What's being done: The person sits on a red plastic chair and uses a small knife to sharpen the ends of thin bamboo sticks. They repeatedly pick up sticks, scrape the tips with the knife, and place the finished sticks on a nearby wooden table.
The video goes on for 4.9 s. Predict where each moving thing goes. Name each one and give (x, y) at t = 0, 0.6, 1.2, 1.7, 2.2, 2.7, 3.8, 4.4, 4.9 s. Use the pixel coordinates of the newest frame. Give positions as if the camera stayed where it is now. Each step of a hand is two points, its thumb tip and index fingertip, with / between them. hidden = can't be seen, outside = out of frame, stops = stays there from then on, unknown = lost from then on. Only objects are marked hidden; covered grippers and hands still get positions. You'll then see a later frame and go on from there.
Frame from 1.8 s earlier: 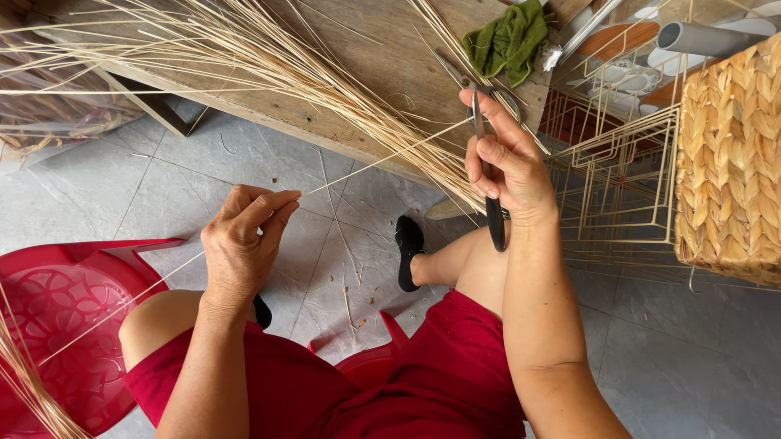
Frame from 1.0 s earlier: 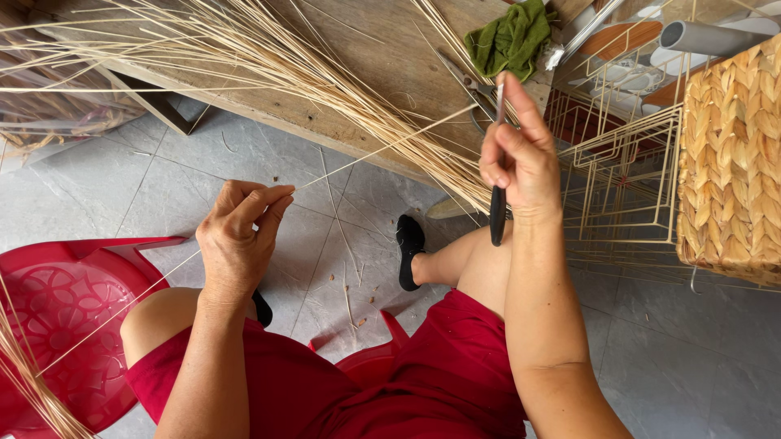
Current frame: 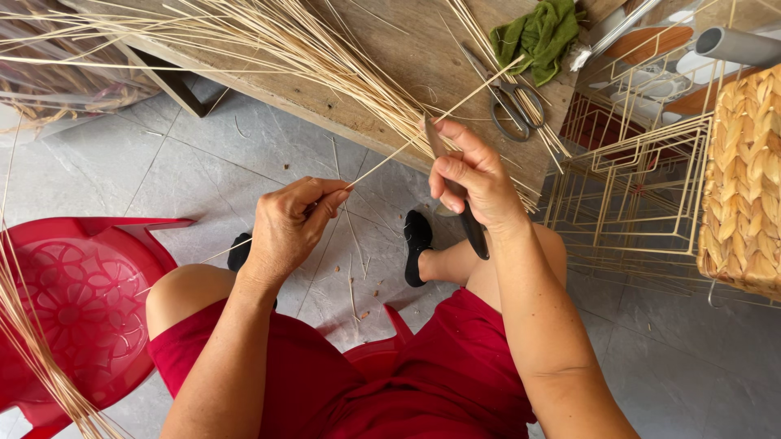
small black-handled knife: (455, 187) (483, 174) (530, 157) (505, 164) (512, 160) (484, 177) (464, 175) (454, 184) (418, 209)
thin bamboo stick: (333, 195) (321, 204) (316, 199) (306, 201) (305, 201) (340, 184) (377, 164) (409, 141) (429, 138)
left hand: (346, 194)/(348, 187) (345, 200)/(347, 192) (331, 197)/(331, 191) (327, 194)/(328, 187) (324, 193)/(326, 189) (332, 196)/(333, 184) (332, 194)/(330, 190) (333, 193)/(332, 186) (343, 192)/(342, 187)
right hand: (441, 159)/(431, 123) (477, 140)/(469, 101) (541, 110)/(543, 71) (505, 134)/(522, 70) (517, 124)/(528, 72) (479, 141)/(468, 97) (457, 138)/(441, 111) (438, 156)/(423, 124) (394, 185)/(377, 162)

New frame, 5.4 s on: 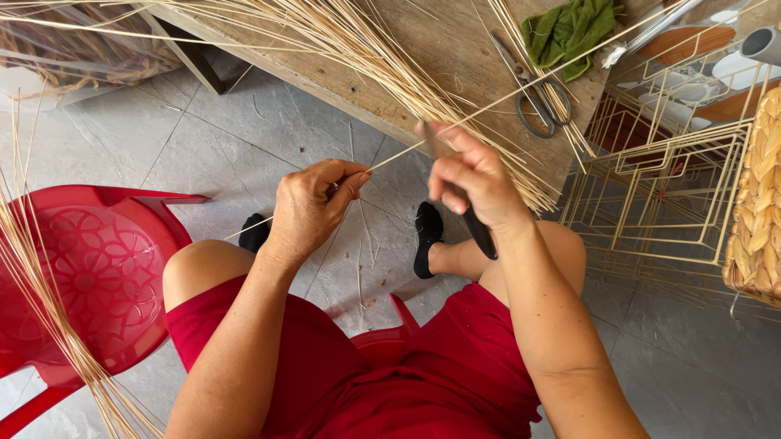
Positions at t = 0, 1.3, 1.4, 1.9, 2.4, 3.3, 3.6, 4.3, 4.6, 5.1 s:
small black-handled knife: (459, 191) (462, 185) (450, 189) (482, 166) (479, 164) (479, 158) (495, 126) (455, 90) (486, 64) (583, 45)
thin bamboo stick: (453, 126) (429, 131) (430, 130) (357, 146) (2, 186) hidden hidden hidden hidden hidden
thin bamboo stick: hidden hidden hidden hidden hidden hidden hidden (375, 11) outside outside
left hand: (365, 176)/(363, 171) (359, 175)/(359, 172) (358, 176)/(359, 171) (340, 165)/(341, 160) (35, 207)/(47, 195) (77, 385)/(39, 385) (100, 258)/(79, 241) (397, 153)/(394, 108) (402, 151)/(398, 106) (400, 145)/(398, 108)
right hand: (438, 162)/(424, 129) (443, 155)/(430, 123) (428, 163)/(414, 131) (477, 124)/(464, 92) (472, 122)/(458, 97) (475, 111)/(464, 88) (461, 86)/(462, 84) (430, 77)/(437, 77) (456, 52)/(463, 49) (561, 31)/(566, 29)

